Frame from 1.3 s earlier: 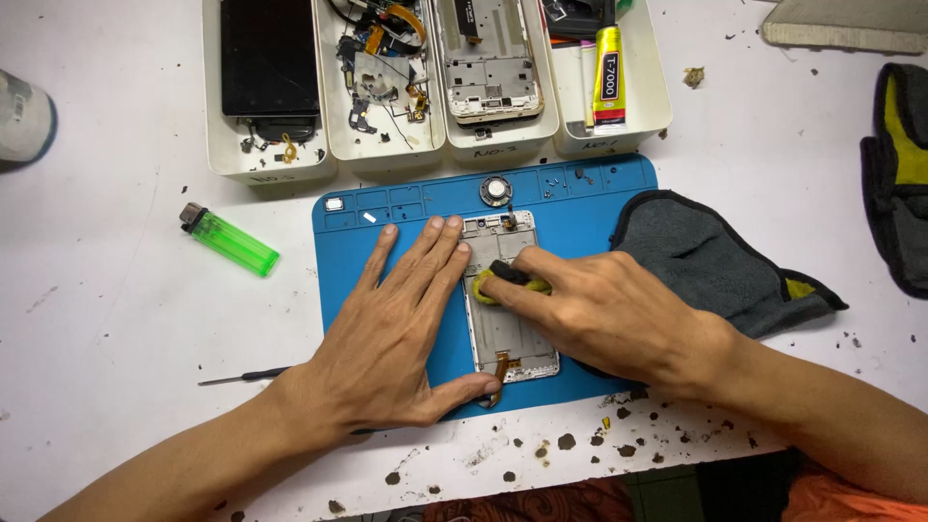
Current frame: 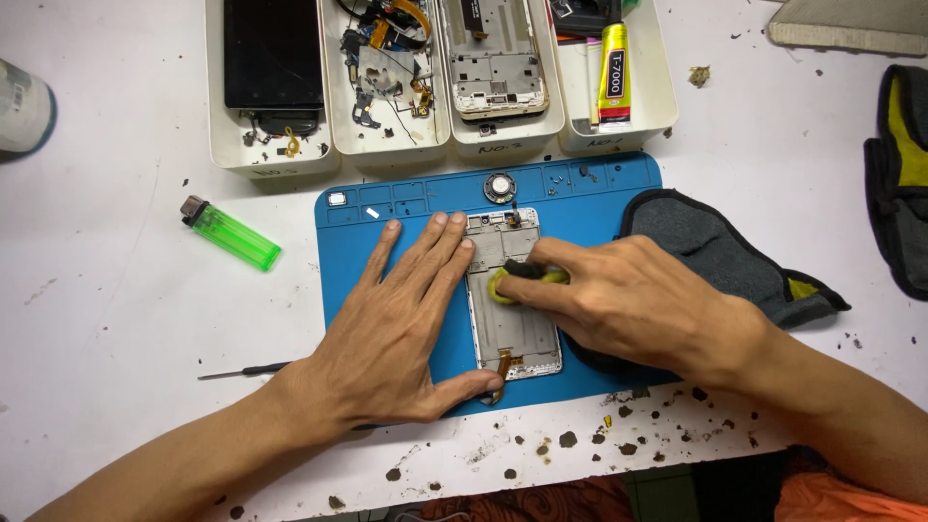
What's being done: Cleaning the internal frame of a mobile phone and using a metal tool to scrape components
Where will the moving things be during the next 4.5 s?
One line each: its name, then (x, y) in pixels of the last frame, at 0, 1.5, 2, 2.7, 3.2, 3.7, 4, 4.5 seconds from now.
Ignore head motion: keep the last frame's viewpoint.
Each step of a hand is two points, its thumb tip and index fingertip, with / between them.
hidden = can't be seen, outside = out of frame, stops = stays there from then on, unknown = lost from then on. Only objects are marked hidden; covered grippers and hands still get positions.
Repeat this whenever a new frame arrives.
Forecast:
grey and yellow cleaning cloth: (687, 261) (686, 264) (693, 261) (703, 296) (745, 317) (714, 278) stops
right hand: (548, 299)/(498, 276) (529, 296)/(485, 273) (545, 315)/(500, 292) (752, 322)/(697, 255) (608, 318)/(566, 270) (537, 314)/(531, 289) (533, 304)/(535, 285) (525, 302)/(516, 290)

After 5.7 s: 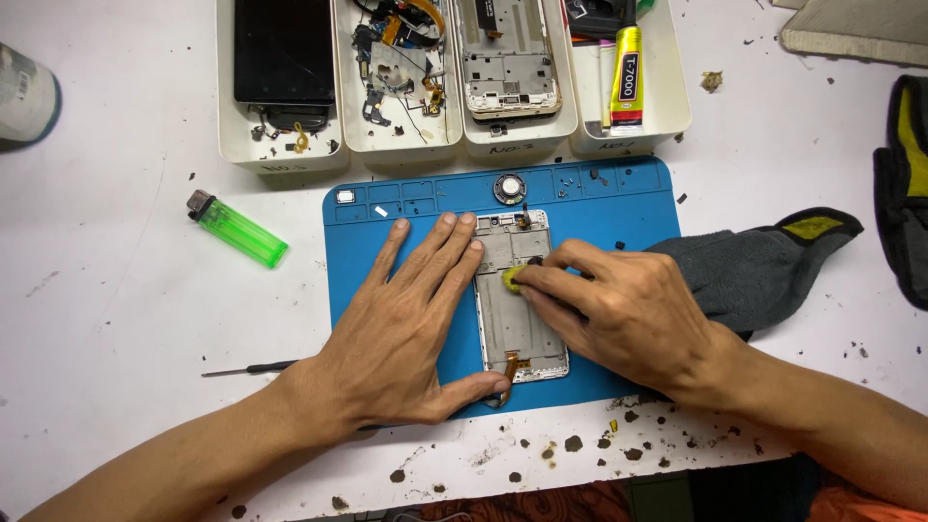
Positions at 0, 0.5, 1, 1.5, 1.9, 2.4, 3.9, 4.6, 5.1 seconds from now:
grey and yellow cleaning cloth: (710, 281) (712, 278) (708, 277) (707, 272) (708, 270) (704, 268) (715, 294) (723, 297) (727, 301)
left hand: (509, 388)/(481, 246) (509, 388)/(481, 246) (509, 387)/(481, 244) (510, 389)/(481, 246) (509, 388)/(481, 246) (509, 386)/(481, 246) (544, 319)/(553, 241) (575, 285)/(580, 266) (574, 294)/(583, 287)
right hand: (525, 289)/(520, 273) (528, 311)/(522, 295) (515, 298)/(508, 280) (523, 313)/(515, 293) (520, 297)/(511, 277) (510, 308)/(500, 291) (582, 297)/(553, 272) (621, 318)/(592, 244) (653, 295)/(624, 223)

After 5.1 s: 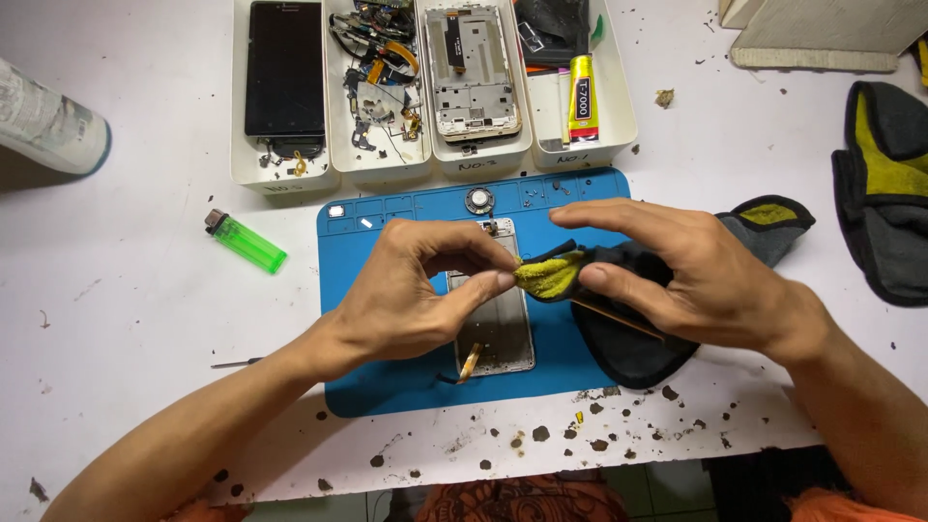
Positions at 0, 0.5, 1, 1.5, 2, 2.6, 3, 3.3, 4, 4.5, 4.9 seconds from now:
grey and yellow cleaning cloth: (645, 283) (679, 272) (669, 267) (659, 271) (661, 276) (665, 276) (660, 271) (656, 269) (658, 266) (651, 268) (647, 265)
left hand: (512, 280)/(521, 274) (465, 292)/(466, 249) (478, 367)/(453, 236) stops
right hand: (587, 281)/(558, 219) (538, 331)/(516, 297) (567, 314)/(513, 300) (554, 319)/(504, 298) (552, 322)/(498, 299) (564, 331)/(508, 306) (532, 336)/(500, 309) (525, 324)/(489, 295) (526, 301)/(486, 274) (528, 314)/(482, 289) (521, 311)/(482, 288)

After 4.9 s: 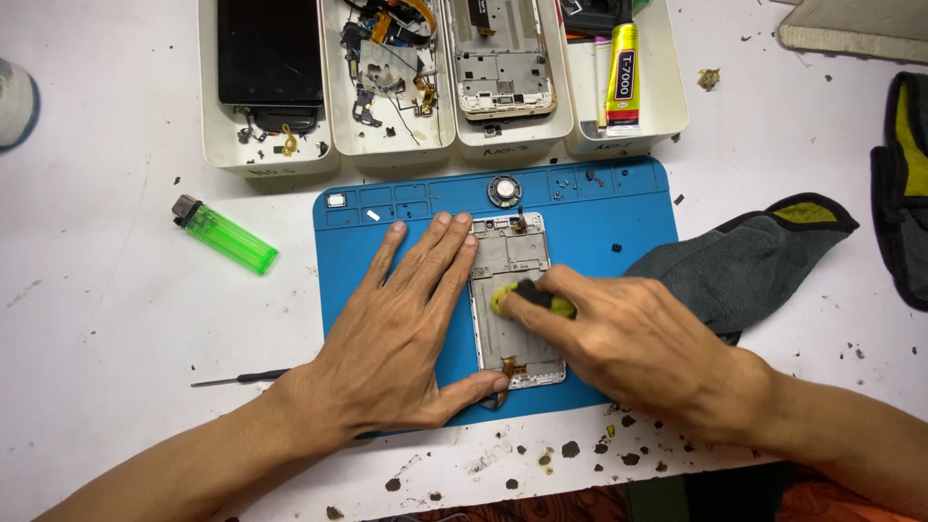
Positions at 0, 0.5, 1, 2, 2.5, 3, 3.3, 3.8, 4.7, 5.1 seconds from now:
right hand: (553, 318)/(509, 293) (556, 335)/(506, 316) (545, 312)/(502, 289) (523, 335)/(488, 313) (519, 344)/(491, 320) (526, 324)/(483, 301) (527, 337)/(489, 316) (540, 325)/(493, 302) (523, 334)/(490, 309) (535, 327)/(489, 303)

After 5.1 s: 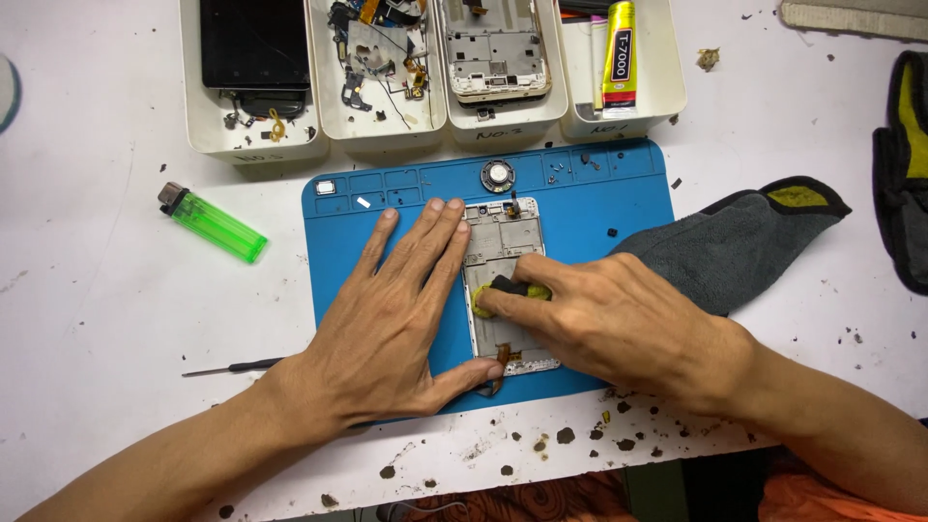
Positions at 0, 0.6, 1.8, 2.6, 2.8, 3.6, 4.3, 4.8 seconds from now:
right hand: (528, 315)/(482, 291) (513, 295)/(480, 264) (513, 294)/(485, 265) (541, 290)/(511, 267) (537, 287)/(513, 260) (524, 297)/(493, 266) (522, 295)/(491, 266) (529, 310)/(485, 284)

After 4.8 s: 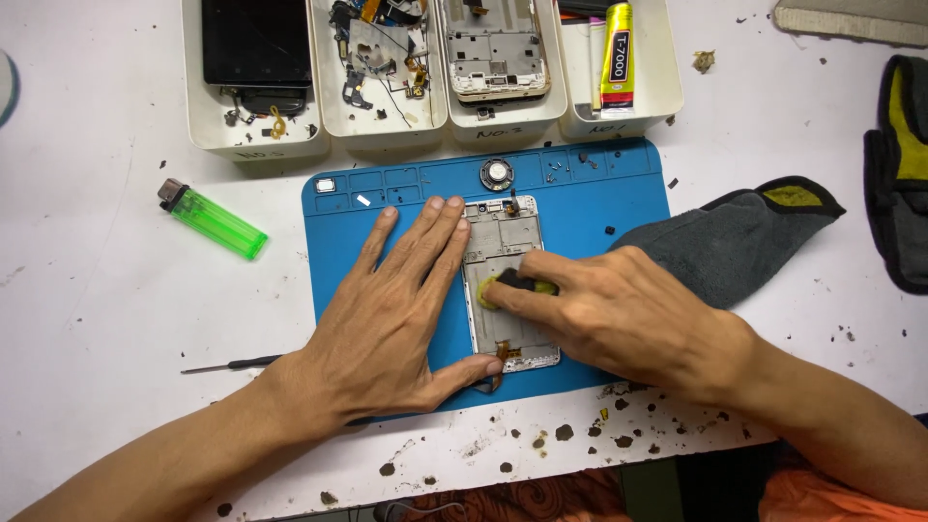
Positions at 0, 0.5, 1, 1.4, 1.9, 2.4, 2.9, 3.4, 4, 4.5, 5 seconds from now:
right hand: (531, 306)/(486, 281) (528, 302)/(500, 270) (517, 297)/(488, 263) (514, 298)/(480, 270) (534, 307)/(488, 282) (535, 302)/(500, 272) (508, 295)/(480, 261) (499, 304)/(478, 258) (523, 326)/(486, 298) (505, 302)/(480, 259) (528, 285)/(485, 265)

